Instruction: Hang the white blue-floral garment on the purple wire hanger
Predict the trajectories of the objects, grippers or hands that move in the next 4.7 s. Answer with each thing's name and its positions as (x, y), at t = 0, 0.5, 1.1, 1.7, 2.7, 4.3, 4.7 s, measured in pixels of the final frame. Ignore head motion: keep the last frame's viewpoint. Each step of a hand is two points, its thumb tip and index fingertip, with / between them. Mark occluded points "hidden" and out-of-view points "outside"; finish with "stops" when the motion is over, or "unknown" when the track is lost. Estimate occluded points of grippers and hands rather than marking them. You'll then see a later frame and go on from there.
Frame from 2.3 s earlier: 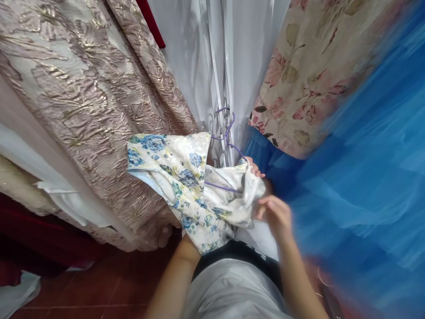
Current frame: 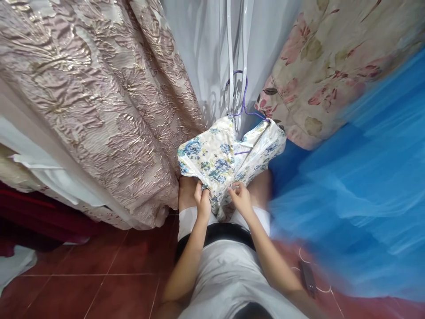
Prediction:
white blue-floral garment: (228, 170) (226, 170) (234, 168) (228, 167) (230, 172) (231, 207) (254, 210)
right hand: (229, 188)/(232, 187) (234, 189)/(234, 191) (231, 191)/(229, 191) (238, 139)/(235, 139) (236, 144)/(231, 142) (237, 196)/(230, 203) (263, 196)/(265, 203)

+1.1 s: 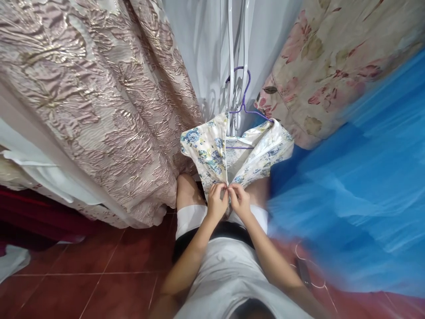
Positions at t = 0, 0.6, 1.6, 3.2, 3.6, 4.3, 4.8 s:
white blue-floral garment: (232, 167) (228, 166) (230, 171) (230, 206) (253, 209) (247, 176) (223, 165)
left hand: (227, 190)/(228, 190) (222, 201)/(224, 204) (233, 120)/(232, 126) (238, 183)/(238, 185) (243, 214)/(241, 210) (199, 192)/(195, 190) (157, 140)/(161, 139)
right hand: (230, 190)/(227, 190) (237, 138)/(235, 138) (235, 143)/(231, 140) (236, 194)/(228, 201) (262, 194)/(264, 202) (277, 127)/(282, 132) (258, 132)/(258, 136)

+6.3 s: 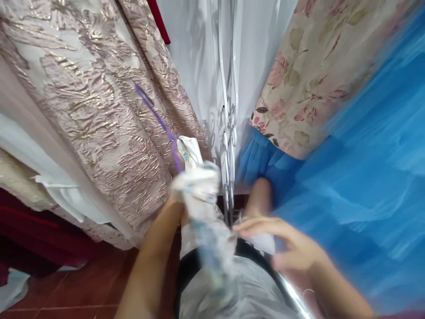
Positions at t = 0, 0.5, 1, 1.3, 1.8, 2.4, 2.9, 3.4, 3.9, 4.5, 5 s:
white blue-floral garment: hidden hidden (219, 183) (221, 181) (222, 183) (221, 180) (222, 177) (224, 181) (225, 185) (227, 179) (222, 216)
right hand: (272, 274)/(243, 237) (234, 254)/(222, 240) (234, 212)/(239, 221) (223, 198)/(227, 197) (229, 199)/(228, 201) (230, 181)/(229, 182) (226, 144)/(226, 146) (226, 151)/(225, 153) (220, 163)/(221, 166) (224, 203)/(222, 205) (221, 206)/(221, 203)

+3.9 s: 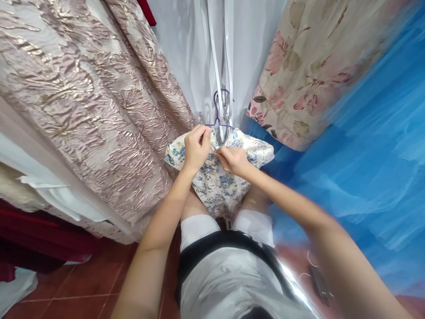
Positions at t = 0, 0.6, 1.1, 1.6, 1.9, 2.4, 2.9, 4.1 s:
white blue-floral garment: (220, 180) (224, 174) (219, 212) (244, 201) (232, 179) (211, 177) (224, 175) (223, 169)
purple wire hanger: (218, 129) (218, 129) (218, 129) (218, 129) (218, 129) (206, 128) (211, 132) (215, 129)
left hand: (209, 126)/(210, 136) (172, 156)/(175, 165) (226, 177)/(228, 182) (220, 188)/(213, 192) (195, 165)/(194, 166) (169, 152)/(171, 151) (172, 157)/(178, 156) (176, 128)/(180, 126)
right hand: (215, 157)/(216, 160) (220, 198)/(219, 200) (217, 202)/(218, 198) (271, 172)/(272, 180) (269, 139)/(268, 140) (224, 144)/(224, 150) (235, 138)/(234, 145) (239, 140)/(235, 143)

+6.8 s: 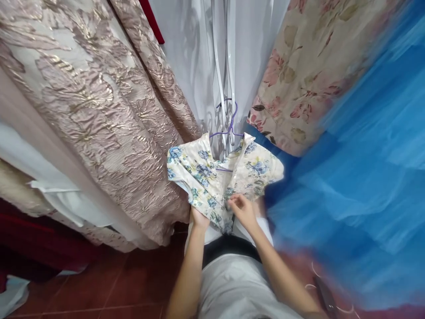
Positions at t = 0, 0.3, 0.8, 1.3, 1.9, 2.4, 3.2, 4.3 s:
white blue-floral garment: (220, 183) (226, 183) (230, 181) (228, 182) (228, 182) (227, 182) (228, 173) (230, 172)
left hand: (196, 197)/(212, 186) (221, 206)/(212, 196) (228, 206)/(218, 196) (225, 209)/(216, 198) (224, 208)/(217, 196) (214, 208)/(203, 202) (244, 220)/(244, 225) (179, 142)/(180, 145)
right hand: (230, 200)/(232, 201) (227, 203)/(232, 201) (235, 202)/(233, 202) (233, 203)/(229, 203) (230, 201)/(231, 201) (232, 204)/(233, 203) (240, 136)/(242, 139) (236, 188)/(235, 195)

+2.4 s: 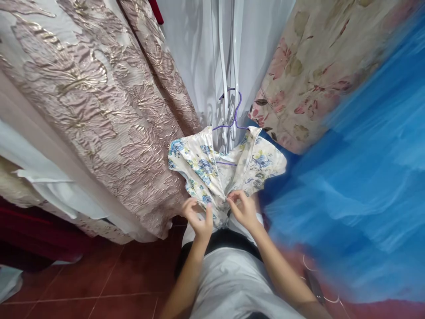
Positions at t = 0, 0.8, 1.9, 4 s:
white blue-floral garment: (225, 177) (226, 169) (228, 168) (237, 185)
left hand: (210, 203)/(199, 197) (240, 216)/(240, 221) (176, 134)/(177, 137) (190, 174)/(187, 177)
right hand: (229, 200)/(229, 199) (240, 130)/(243, 134) (234, 184)/(232, 191) (275, 154)/(278, 152)

